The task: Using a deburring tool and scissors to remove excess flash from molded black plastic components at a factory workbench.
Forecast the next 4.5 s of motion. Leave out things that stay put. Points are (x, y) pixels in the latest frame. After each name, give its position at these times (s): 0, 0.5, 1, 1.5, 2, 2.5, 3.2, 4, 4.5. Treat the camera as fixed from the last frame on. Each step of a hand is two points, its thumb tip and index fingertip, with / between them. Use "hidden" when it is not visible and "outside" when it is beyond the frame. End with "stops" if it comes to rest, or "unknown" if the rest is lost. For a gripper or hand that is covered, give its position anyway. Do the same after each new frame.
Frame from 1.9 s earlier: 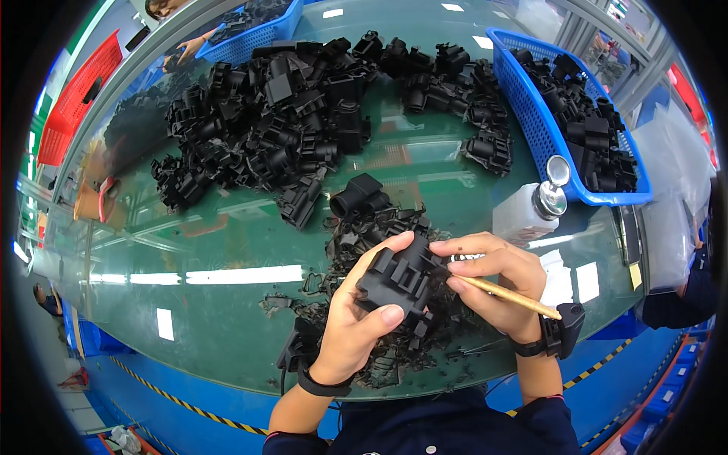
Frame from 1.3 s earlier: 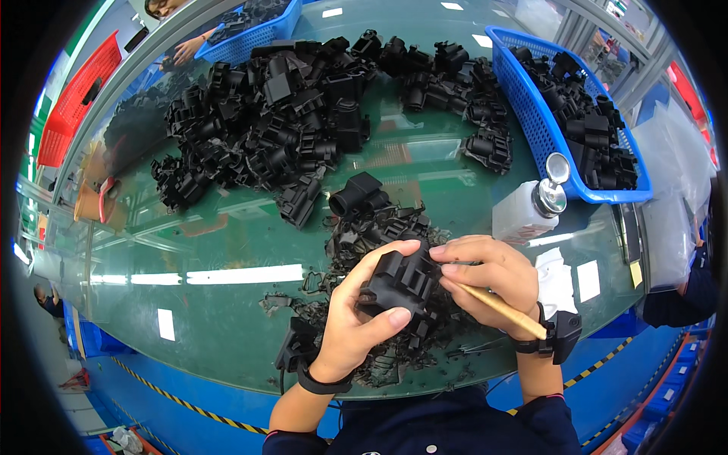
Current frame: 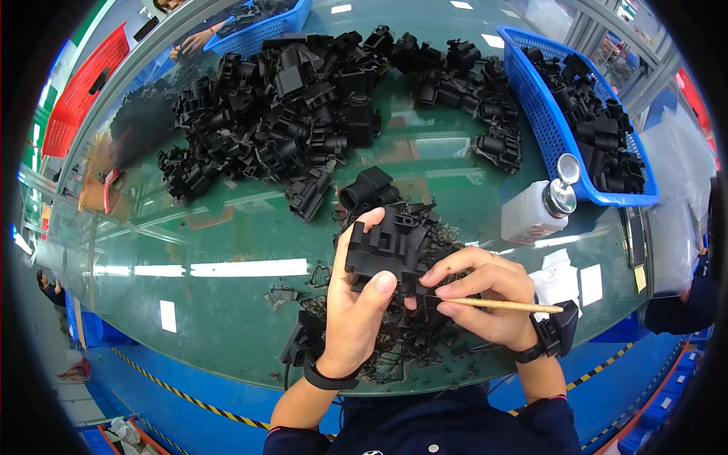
black molded plastic housing: (388, 250) (388, 253) (391, 250) (385, 250) (384, 251) (393, 257) (422, 262) (416, 264) (412, 270)
yellow-handled deburring tool: (498, 304) (496, 306) (503, 285) (502, 298) (488, 312) (505, 265) (495, 311) (502, 290) (530, 275)
left hand: (393, 271)/(373, 211) (399, 273)/(367, 212) (399, 267)/(377, 211) (393, 265)/(369, 206) (397, 272)/(362, 207) (401, 274)/(384, 218) (435, 296)/(425, 229) (439, 294)/(423, 242) (395, 290)/(410, 231)
right hand: (438, 307)/(445, 293) (437, 306)/(443, 292) (447, 282)/(457, 274) (444, 296)/(451, 272) (432, 302)/(441, 288) (466, 263)/(475, 263) (436, 303)/(448, 287) (452, 286)/(462, 280) (481, 257)/(466, 241)

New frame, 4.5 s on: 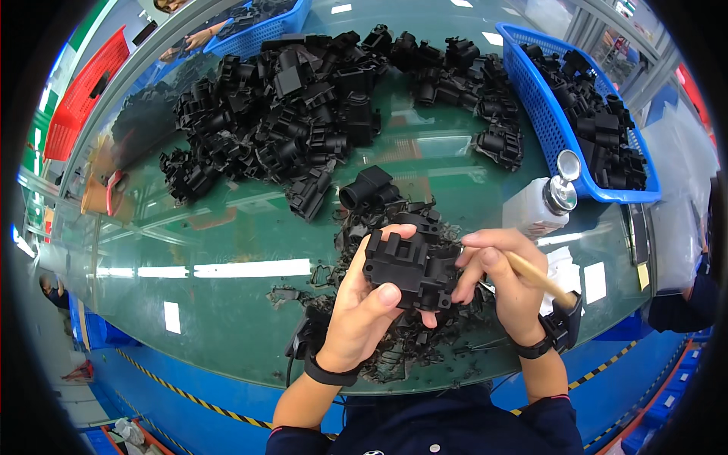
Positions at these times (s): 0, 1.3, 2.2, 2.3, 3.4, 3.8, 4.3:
black molded plastic housing: (412, 268) (425, 284) (426, 287) (426, 285) (418, 253) (421, 256) (423, 259)
yellow-handled deburring tool: (531, 273) (492, 305) (511, 294) (514, 294) (484, 296) (522, 286) (499, 291)
left hand: (395, 288)/(410, 230) (426, 283)/(427, 247) (415, 276)/(437, 260) (416, 275)/(432, 252) (435, 292)/(422, 227) (440, 295)/(424, 229) (442, 297)/(426, 231)
right hand: (482, 254)/(466, 239) (456, 293)/(446, 284) (460, 284)/(465, 277) (464, 283)/(469, 272) (446, 292)/(438, 280) (470, 277)/(474, 266) (454, 287)/(456, 276)

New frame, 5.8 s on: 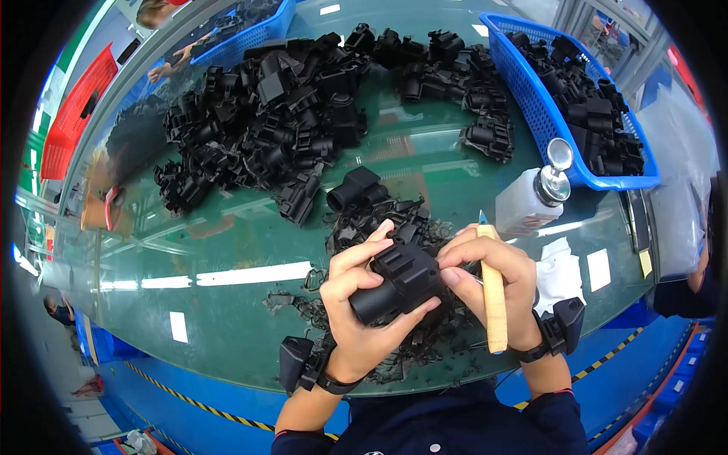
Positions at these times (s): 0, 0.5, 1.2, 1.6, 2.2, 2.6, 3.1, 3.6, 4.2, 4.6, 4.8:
yellow-handled deburring tool: (493, 284) (513, 278) (489, 287) (495, 278) (483, 286) (497, 279) (499, 281) (498, 280) (499, 290) (507, 275) (495, 273)
right hand: (439, 273)/(445, 263) (464, 256)/(466, 254) (443, 270)/(449, 263) (448, 257)/(446, 249) (445, 264)/(449, 261) (448, 261)/(450, 253) (452, 256)/(454, 251) (449, 256)/(451, 248) (458, 259)/(459, 258) (457, 254)/(461, 252) (447, 256)/(453, 251)

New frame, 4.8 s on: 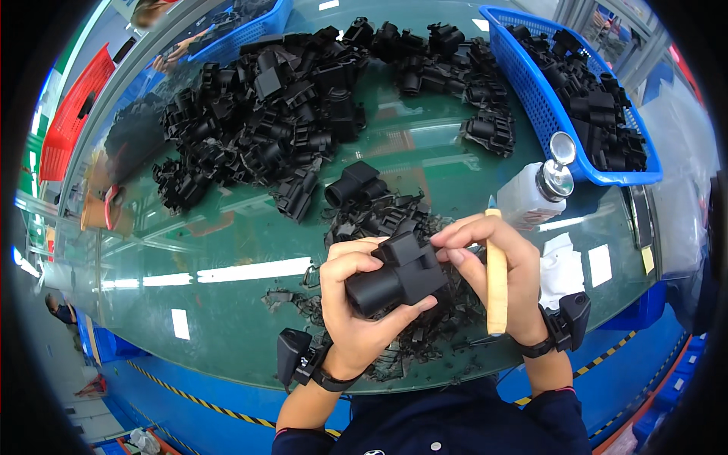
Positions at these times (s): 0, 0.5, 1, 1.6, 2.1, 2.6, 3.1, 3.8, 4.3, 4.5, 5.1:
black molded plastic housing: (399, 274) (408, 275) (409, 280) (408, 280) (407, 280) (412, 280) (410, 281) (395, 266) (392, 261) (397, 263) (404, 261)
yellow-handled deburring tool: (496, 270) (483, 288) (483, 290) (487, 288) (497, 282) (492, 280) (493, 279) (505, 264) (507, 277) (493, 271) (486, 285)
left hand: (431, 302)/(375, 262) (415, 292)/(406, 270) (402, 298)/(422, 280) (404, 294)/(426, 283) (403, 293)/(424, 284) (408, 297)/(429, 287) (403, 295)/(426, 280) (391, 296)/(380, 238) (336, 246)/(410, 241) (340, 241)/(419, 237) (357, 242)/(423, 239)
right hand: (447, 252)/(453, 248) (434, 276)/(441, 263) (438, 279)/(444, 274) (432, 276)/(442, 269) (437, 272)/(436, 270) (440, 268)/(443, 266) (434, 268)/(440, 264) (465, 235)/(456, 233) (461, 246)/(450, 238) (449, 242)/(451, 243) (441, 262)/(445, 263)

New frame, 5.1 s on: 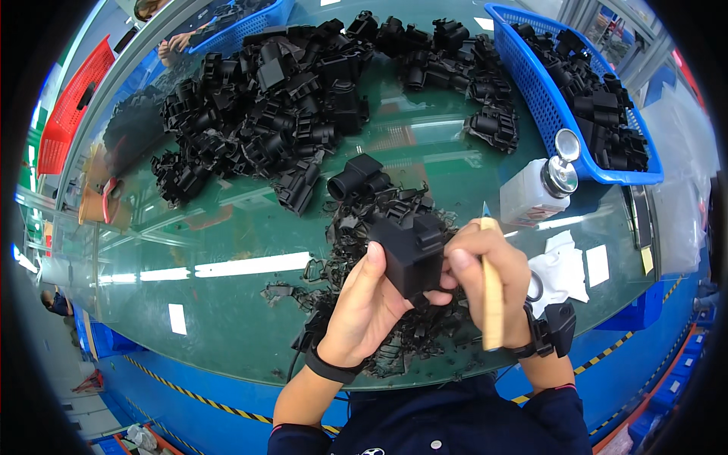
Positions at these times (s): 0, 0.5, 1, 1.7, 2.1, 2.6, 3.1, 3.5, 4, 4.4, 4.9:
black molded plastic housing: (409, 255) (412, 253) (409, 256) (435, 276) (428, 289) (429, 292) (420, 283) (413, 270) (425, 302) (415, 297) (404, 304)
yellow-handled deburring tool: (491, 280) (484, 278) (521, 262) (510, 266) (495, 266) (498, 269) (492, 271) (544, 302) (561, 291) stops
dark-handled scissors: (532, 287) (532, 287) (532, 287) (532, 287) (532, 287) (532, 287) (532, 287) (532, 287) (524, 288) (555, 297) (494, 376)
left hand: (362, 235)/(428, 233) (359, 233)/(423, 227) (353, 234)/(427, 230) (447, 337)/(410, 214) (454, 348)/(418, 234) (449, 343)/(423, 240) (443, 326)/(418, 237) (410, 296)/(409, 225) (452, 346)/(410, 257) (449, 336)/(397, 260) (446, 326)/(384, 280)
right hand: (447, 256)/(451, 257) (441, 260)/(451, 253) (488, 221)/(480, 210) (457, 244)/(459, 219) (446, 254)/(444, 233) (446, 248)/(437, 241) (438, 252)/(434, 245) (529, 298)/(537, 290) (524, 308)/(530, 297) (547, 316)/(551, 308) (477, 392)/(474, 397)

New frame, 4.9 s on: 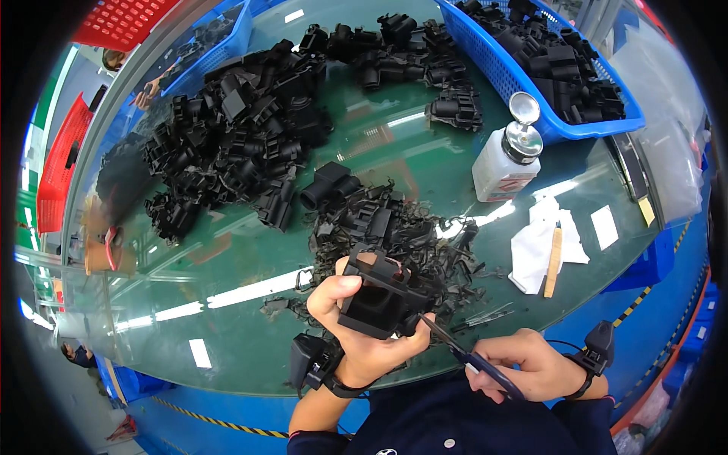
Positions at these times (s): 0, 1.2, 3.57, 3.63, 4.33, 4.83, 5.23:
black molded plastic housing: (381, 298) (371, 310) (381, 303) (382, 303) (390, 301) (397, 300) (403, 301)
dark-handled scissors: (472, 359) (462, 364) (467, 344) (468, 344) (475, 345) (479, 344) (484, 345)
left hand: (432, 314)/(353, 277) (426, 311)/(360, 290) (424, 311)/(352, 286) (425, 311)/(353, 285) (424, 315)/(357, 280) (438, 317)/(375, 279) (439, 318)/(386, 274)
right hand: (475, 377)/(474, 383) (469, 378)/(477, 381) (478, 364)/(491, 360) (479, 364)/(490, 360) (485, 364)/(493, 356) (489, 364)/(497, 357) (497, 363)/(502, 355)

